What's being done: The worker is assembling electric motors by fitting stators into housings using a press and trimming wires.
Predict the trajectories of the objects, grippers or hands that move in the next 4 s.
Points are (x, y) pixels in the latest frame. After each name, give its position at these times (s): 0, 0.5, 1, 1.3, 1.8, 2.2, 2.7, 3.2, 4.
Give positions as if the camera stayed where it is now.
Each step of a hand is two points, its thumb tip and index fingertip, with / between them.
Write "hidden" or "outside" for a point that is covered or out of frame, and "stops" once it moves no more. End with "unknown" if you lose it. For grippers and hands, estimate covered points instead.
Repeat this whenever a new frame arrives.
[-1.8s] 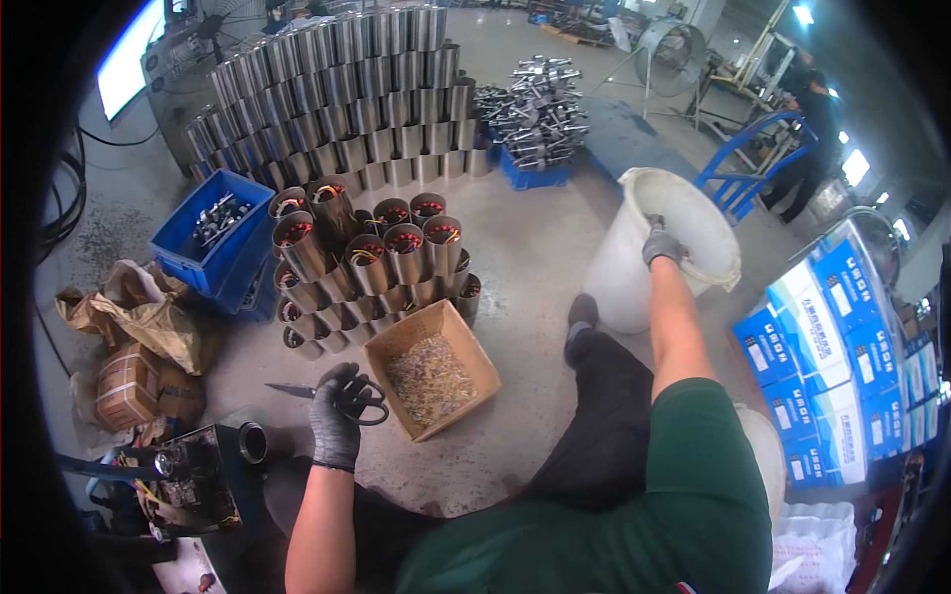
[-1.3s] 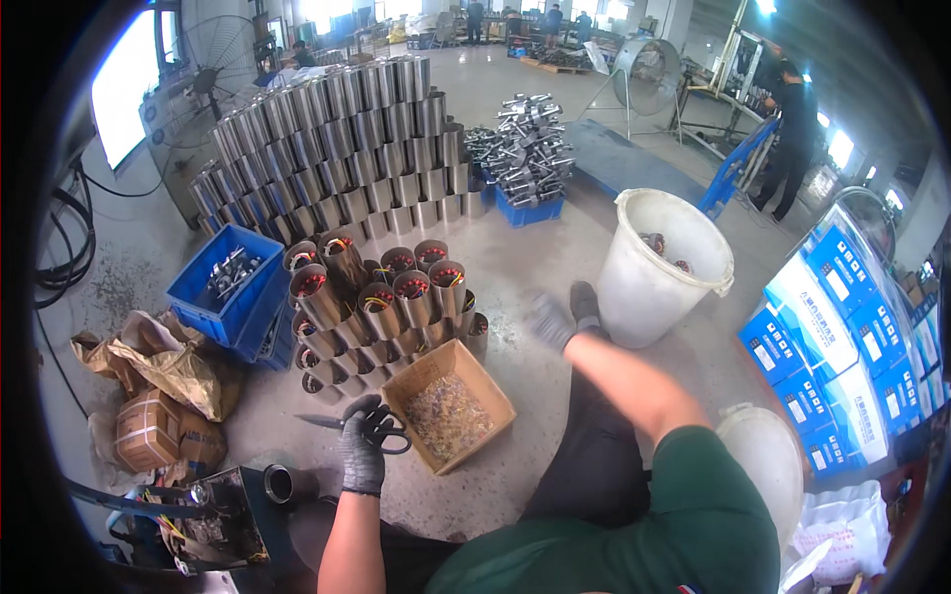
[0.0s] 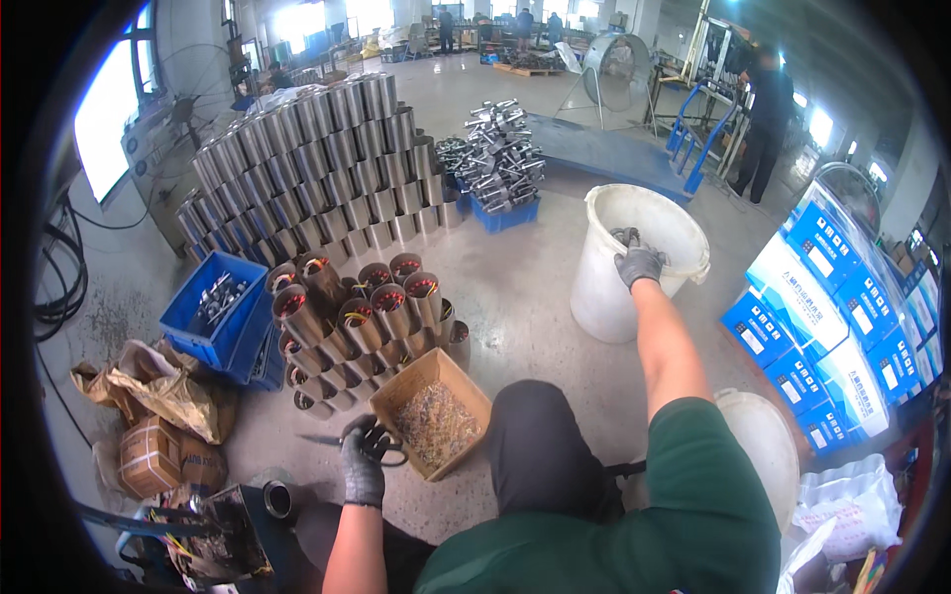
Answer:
black-handled scissors: (357, 444) (365, 453) (370, 443) (368, 438) (373, 431) (367, 429) (355, 421) (366, 418) (381, 431)
white plastic bucket: (636, 263) (636, 248) (644, 256) (646, 263) (612, 302) (579, 365) (551, 357) (581, 338) (584, 328)
left hand: (357, 432)/(363, 418) (369, 441)/(373, 433) (375, 431)/(382, 420) (378, 424)/(387, 412) (380, 420)/(391, 405) (376, 416)/(388, 402) (360, 412)/(372, 392) (372, 409)/(385, 392) (381, 407)/(387, 393)
right hand: (620, 255)/(634, 234) (625, 249)/(645, 249) (654, 271)/(667, 255) (636, 275)/(657, 276) (585, 328)/(584, 303) (609, 319)/(611, 305) (563, 351)/(563, 335) (604, 321)/(605, 307) (401, 447)/(384, 415)

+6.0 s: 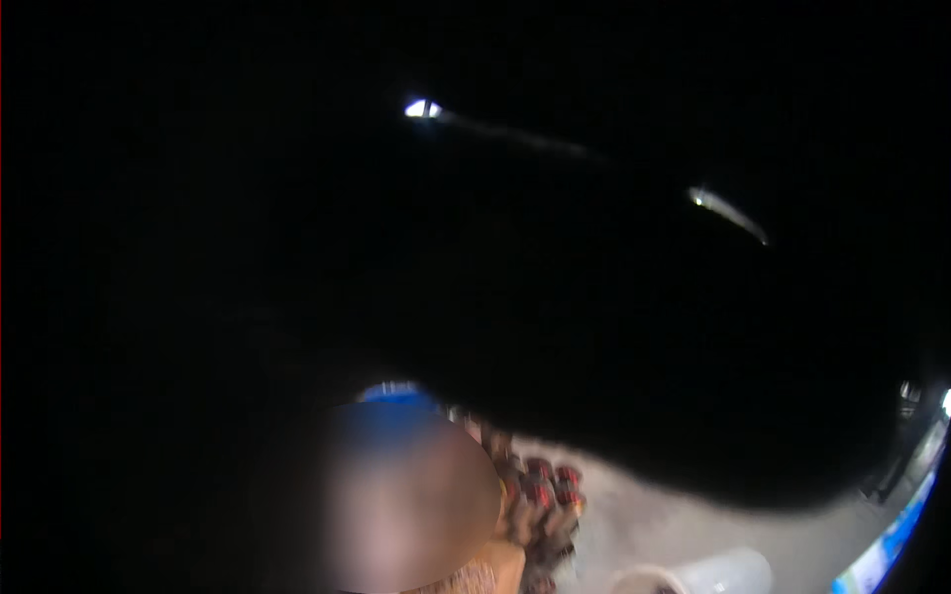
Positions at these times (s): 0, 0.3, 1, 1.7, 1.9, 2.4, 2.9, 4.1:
black-handled scissors: hidden (625, 552) (582, 569) (582, 565) (591, 563) (584, 566) (567, 576) (513, 583)
motor stator with colored wires: hidden (600, 551) (532, 574) (544, 566) (554, 574) (542, 570) (531, 579) (488, 572)
right hand: (624, 531)/(635, 520) (597, 554)/(609, 537) (549, 583)/(563, 567) (567, 574)/(550, 553) (567, 578)/(565, 558) (550, 572)/(571, 554) (546, 571)/(551, 561) (497, 582)/(496, 583)

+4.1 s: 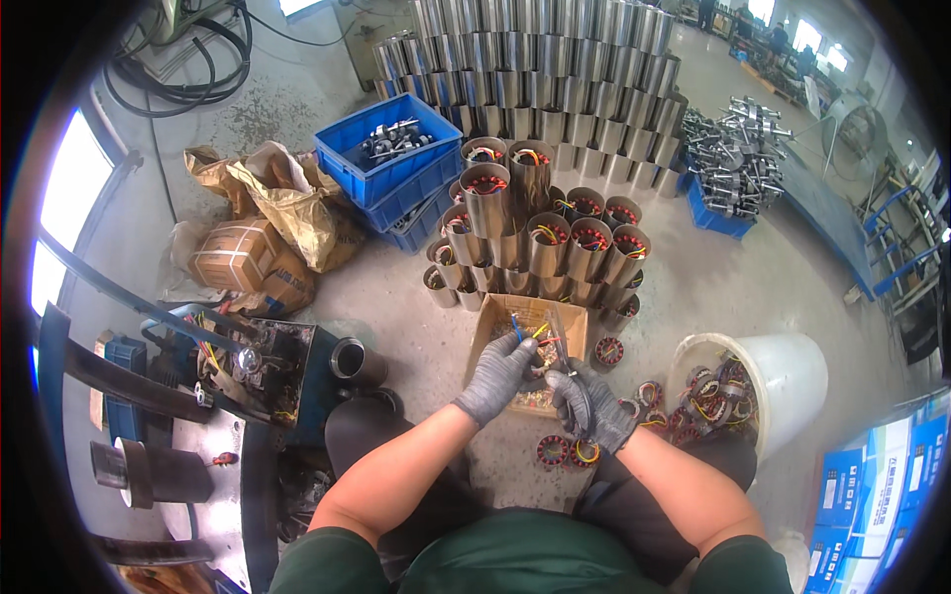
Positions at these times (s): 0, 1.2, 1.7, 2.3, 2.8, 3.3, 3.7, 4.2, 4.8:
black-handled scissors: (568, 371) (569, 374) (567, 372) (568, 386) (573, 371) (581, 364) (591, 382) (604, 356) (612, 409)
motor stator with colored wires: (538, 361) (541, 374) (540, 375) (518, 379) (502, 382) (322, 388) (331, 490) (338, 472) (338, 472)
left hand: (532, 343)/(541, 340) (535, 355)/(545, 347) (538, 356)/(548, 344) (528, 363)/(539, 349) (519, 369)/(520, 359) (354, 374)/(355, 369) (344, 486)/(344, 475) (338, 443)/(339, 434) (526, 331)/(525, 315)
right hand: (549, 374)/(549, 373) (556, 377)/(550, 383) (558, 375)/(548, 386) (561, 367)/(553, 382) (562, 382)/(563, 382) (572, 366)/(573, 370) (583, 364)/(578, 370) (603, 369)/(613, 357) (592, 419)/(599, 422)

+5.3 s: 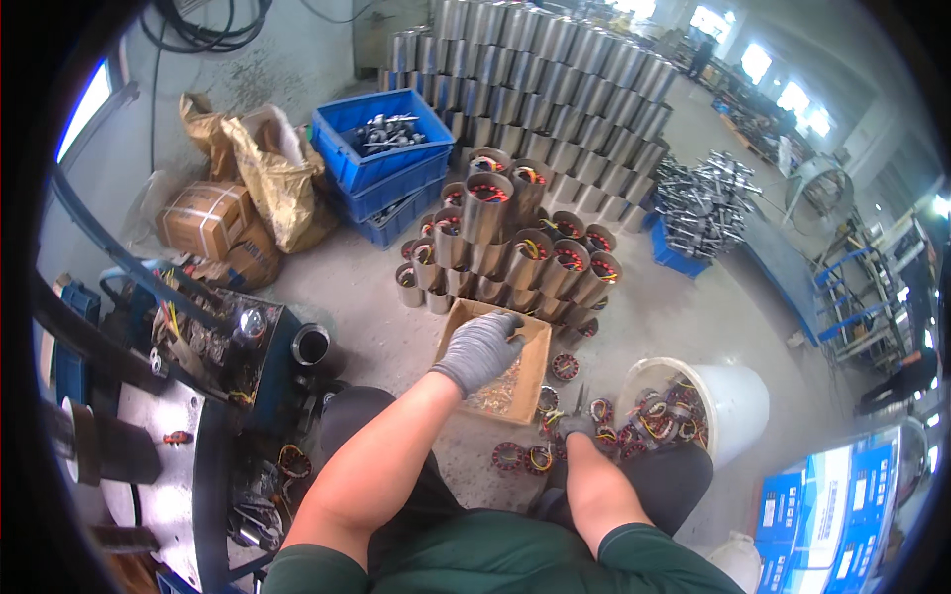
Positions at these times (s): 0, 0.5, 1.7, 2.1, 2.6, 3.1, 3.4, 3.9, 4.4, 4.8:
black-handled scissors: (576, 410) (572, 337) (545, 344) (531, 339) (526, 338) (551, 340) (549, 341) (518, 364) (522, 366) (494, 383)
motor stator with colored wires: (554, 426) (538, 342) (502, 343) (495, 349) (494, 349) (511, 343) (510, 342) (483, 374) (456, 376) (458, 382)
left hand: (488, 344)/(484, 331) (528, 361)/(515, 326) (504, 360)/(487, 323) (483, 343)/(464, 327) (478, 351)/(472, 333) (408, 298)/(404, 290) (485, 362)/(476, 337) (483, 344)/(490, 343) (458, 343)/(458, 349) (460, 351)/(462, 356)
right hand: (539, 420)/(547, 419) (550, 340)/(568, 330) (517, 353)/(537, 334) (501, 360)/(525, 342) (497, 359)/(522, 338) (525, 341)/(542, 332) (525, 342)/(539, 337) (495, 367)/(508, 363) (508, 372)/(505, 366) (498, 382)/(482, 378)

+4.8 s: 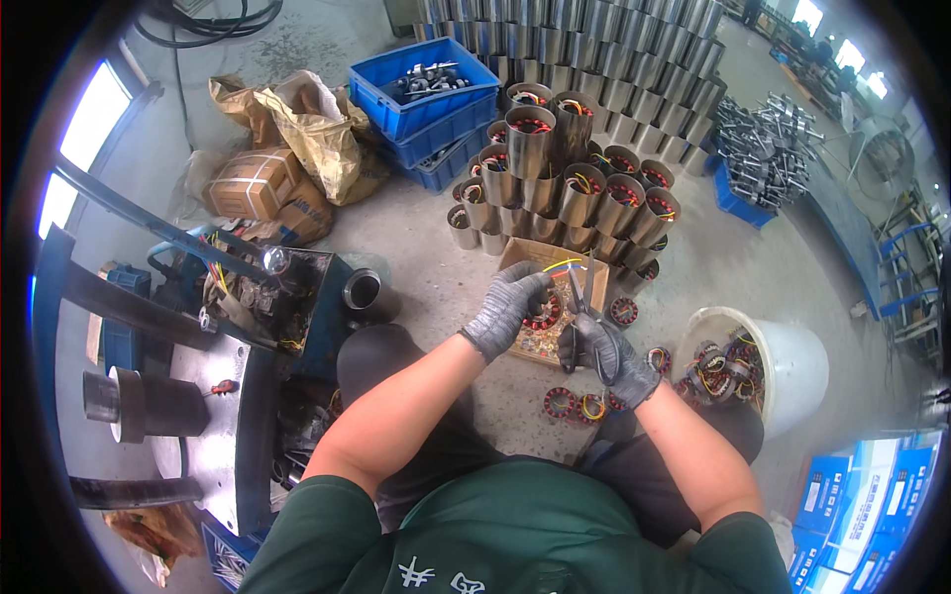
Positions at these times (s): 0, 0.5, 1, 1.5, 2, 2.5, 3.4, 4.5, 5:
black-handled scissors: (580, 315) (589, 310) (583, 313) (594, 307) (584, 314) (609, 305) (581, 342) (595, 338) (595, 338)
motor stator with colored wires: (541, 309) (541, 320) (532, 318) (542, 324) (541, 320) (546, 319) (535, 322) (331, 378) (328, 442)
left hand: (546, 275)/(548, 281) (545, 277)/(549, 282) (533, 273)/(538, 278) (544, 284)/(545, 289) (544, 280)/(548, 287) (550, 289)/(549, 289) (555, 305)/(557, 298) (328, 360)/(334, 357) (336, 446)/(335, 442)
right hand: (583, 314)/(569, 309) (578, 316)/(570, 310) (574, 330)/(565, 318) (583, 317)/(574, 313) (576, 328)/(565, 307) (587, 318)/(584, 305) (567, 341)/(564, 351) (584, 327)/(583, 338) (580, 337)/(584, 338)

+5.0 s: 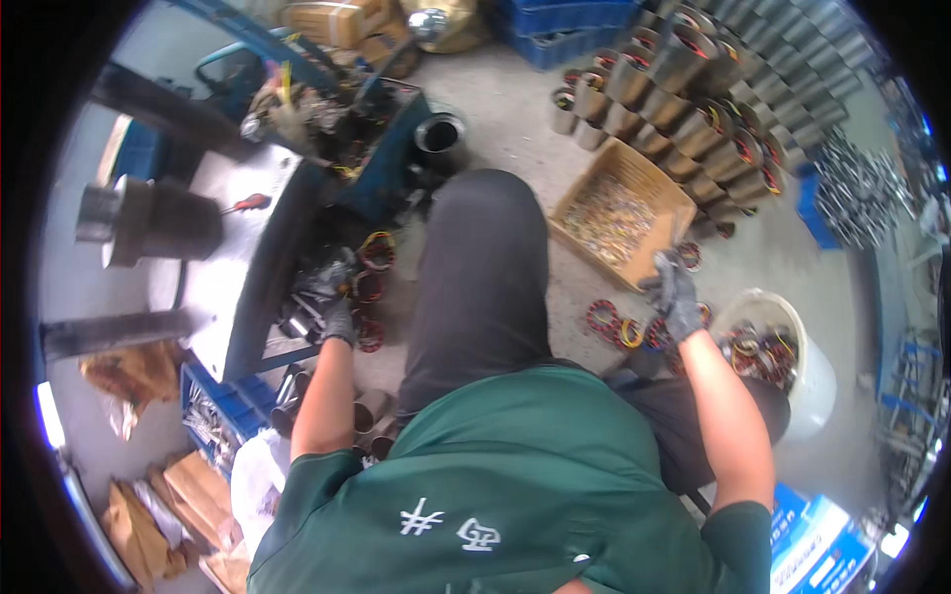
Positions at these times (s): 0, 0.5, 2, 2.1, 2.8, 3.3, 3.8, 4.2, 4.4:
black-handled scissors: (669, 264) (597, 302) (786, 263) (782, 261) (765, 252) (722, 269) (717, 245) (686, 243) (687, 236)
motor stator with colored wires: hidden (605, 316) (727, 229) (723, 236) (720, 233) (700, 246) (660, 207) (653, 194) (658, 212)
left hand: (347, 295)/(347, 291) (571, 20)/(580, 1) (708, 216)/(709, 205) (710, 225)/(711, 211) (716, 180)/(717, 184) (697, 252)/(699, 227) (678, 173)/(683, 187) (667, 166)/(671, 171) (673, 187)/(676, 194)
right hand: (656, 257)/(656, 259) (602, 321)/(600, 320) (755, 260)/(768, 239) (746, 264)/(763, 241) (753, 245)/(737, 223) (721, 237)/(701, 230) (699, 234)/(703, 226) (672, 246)/(673, 226) (683, 229)/(665, 225)

